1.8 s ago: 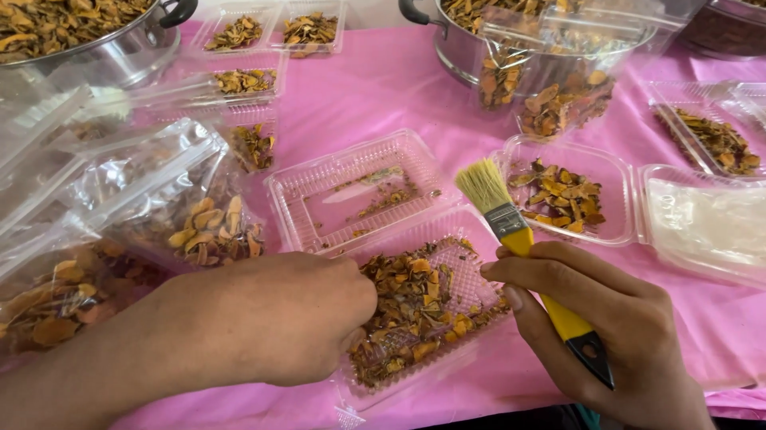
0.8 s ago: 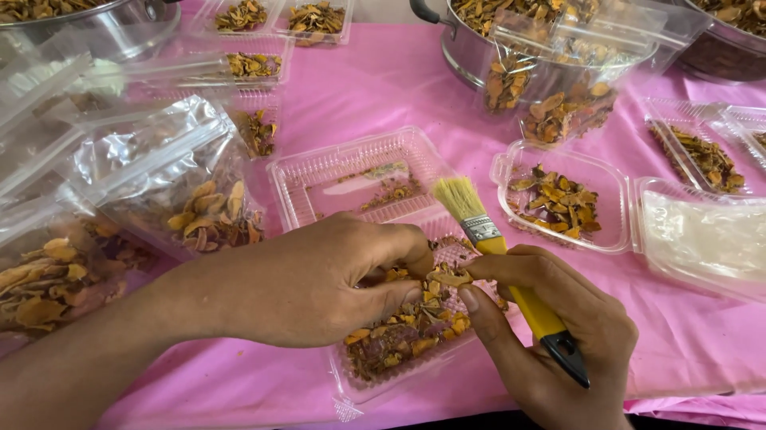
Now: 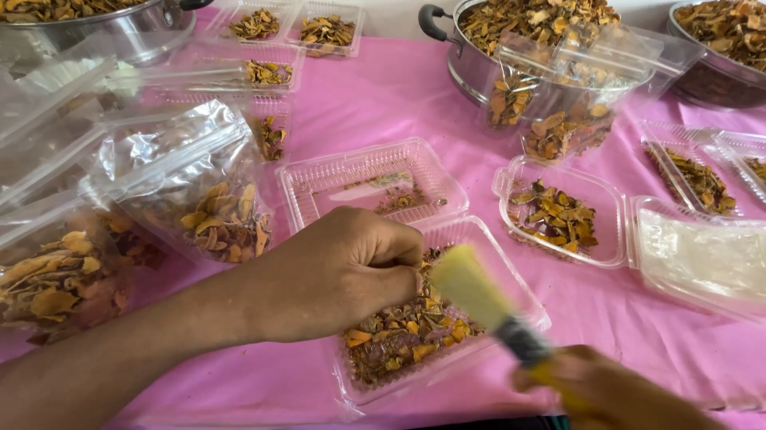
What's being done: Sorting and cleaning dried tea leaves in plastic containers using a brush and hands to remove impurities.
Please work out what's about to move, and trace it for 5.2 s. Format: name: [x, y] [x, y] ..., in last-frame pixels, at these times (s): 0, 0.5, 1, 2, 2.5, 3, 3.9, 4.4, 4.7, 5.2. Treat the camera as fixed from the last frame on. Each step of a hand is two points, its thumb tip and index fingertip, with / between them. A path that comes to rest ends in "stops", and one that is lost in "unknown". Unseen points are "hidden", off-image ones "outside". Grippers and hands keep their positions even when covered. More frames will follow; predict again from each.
yellow-handled paintbrush: [533, 352] [594, 314] [552, 344] [503, 289] [577, 315] [582, 321] [667, 239] [611, 280] [575, 306] [498, 275]
dried orange-brown leaf piece: hidden hidden hidden [452, 266] [439, 261] [433, 258] hidden hidden hidden hidden
dried orange-brown leaf piece: hidden hidden hidden hidden hidden hidden hidden hidden [422, 257] [450, 263]
left hand: [418, 286]/[380, 298] [401, 280]/[352, 279] [404, 283]/[372, 296] [451, 280]/[432, 305] [425, 289]/[397, 290] [426, 288]/[390, 288] [369, 294]/[384, 308] [395, 272]/[403, 256] [412, 263]/[411, 276] [449, 262]/[430, 291]
right hand: [574, 351]/[532, 359] [605, 315]/[551, 344] [572, 354]/[537, 330] [456, 297]/[469, 277] [660, 304]/[637, 256] [619, 338]/[583, 303] [641, 236]/[611, 220] unknown

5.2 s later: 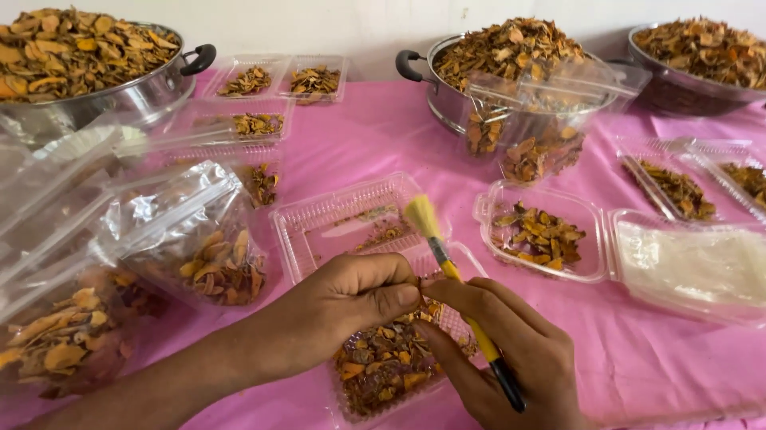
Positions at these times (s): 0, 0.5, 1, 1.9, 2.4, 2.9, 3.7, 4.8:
yellow-handled paintbrush: [463, 299] [469, 321] [467, 326] [535, 314] [536, 291] [646, 236] [454, 311] [505, 364]
dried orange-brown leaf piece: [421, 290] [425, 298] [417, 307] [398, 285] [499, 330] hidden hidden hidden
left hand: [420, 289]/[407, 318] [425, 305]/[437, 310] [414, 305]/[418, 306] [394, 301]/[361, 303] [419, 323]/[406, 334] [361, 371]/[324, 365] [397, 330]/[376, 339] [401, 305]/[390, 304]
right hand: [423, 323]/[429, 285] [432, 320]/[435, 301] [431, 315]/[427, 304] [543, 318]/[500, 311] [506, 338]/[522, 332] [606, 230]/[607, 225] [421, 339]/[415, 312] [540, 335]/[521, 322]

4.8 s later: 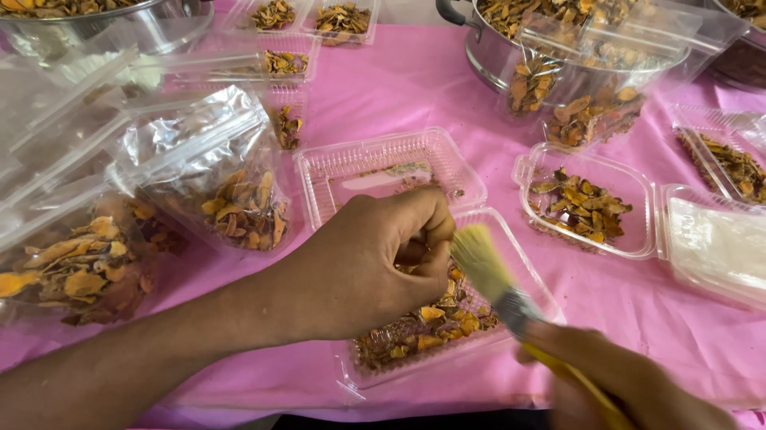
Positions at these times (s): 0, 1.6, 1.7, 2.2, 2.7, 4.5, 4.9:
yellow-handled paintbrush: [539, 340] [533, 275] [526, 276] [611, 311] [543, 331] [533, 266] [731, 168]
dried orange-brown leaf piece: hidden [480, 285] [483, 289] [464, 249] hidden [480, 252] hidden
left hand: [440, 269]/[431, 268] [477, 296]/[467, 304] [475, 294]/[481, 304] [462, 261]/[442, 276] [455, 256]/[456, 265] [468, 262]/[476, 277] [328, 273]/[334, 295]
right hand: [583, 314]/[562, 299] [476, 301]/[492, 267] [478, 300]/[489, 277] [608, 342]/[555, 317] [573, 360]/[537, 344] [485, 270]/[499, 244] [687, 175]/[689, 166]

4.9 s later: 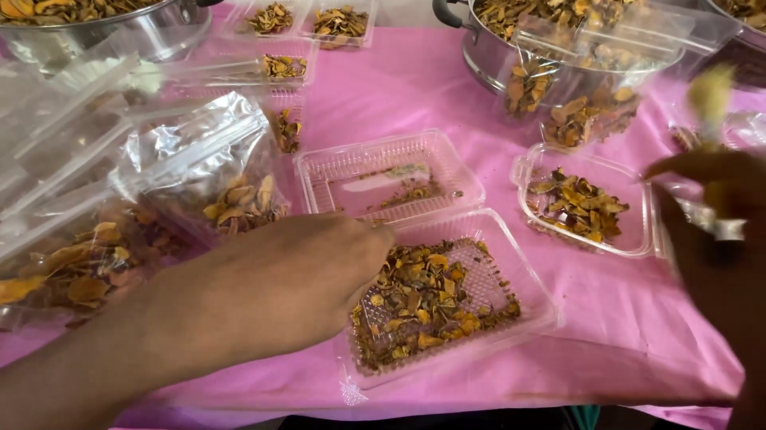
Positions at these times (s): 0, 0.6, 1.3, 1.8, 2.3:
yellow-handled paintbrush: [718, 167] [588, 293] [560, 326] [600, 294] [606, 320]
left hand: [327, 274]/[333, 296] [391, 246]/[377, 271] [422, 250]/[410, 264] [383, 235]/[365, 246] [346, 175]/[369, 188]
right hand: [676, 175]/[678, 165] [572, 300]/[538, 284] [576, 365]/[532, 332] [629, 312]/[593, 273] [597, 311]/[575, 285]

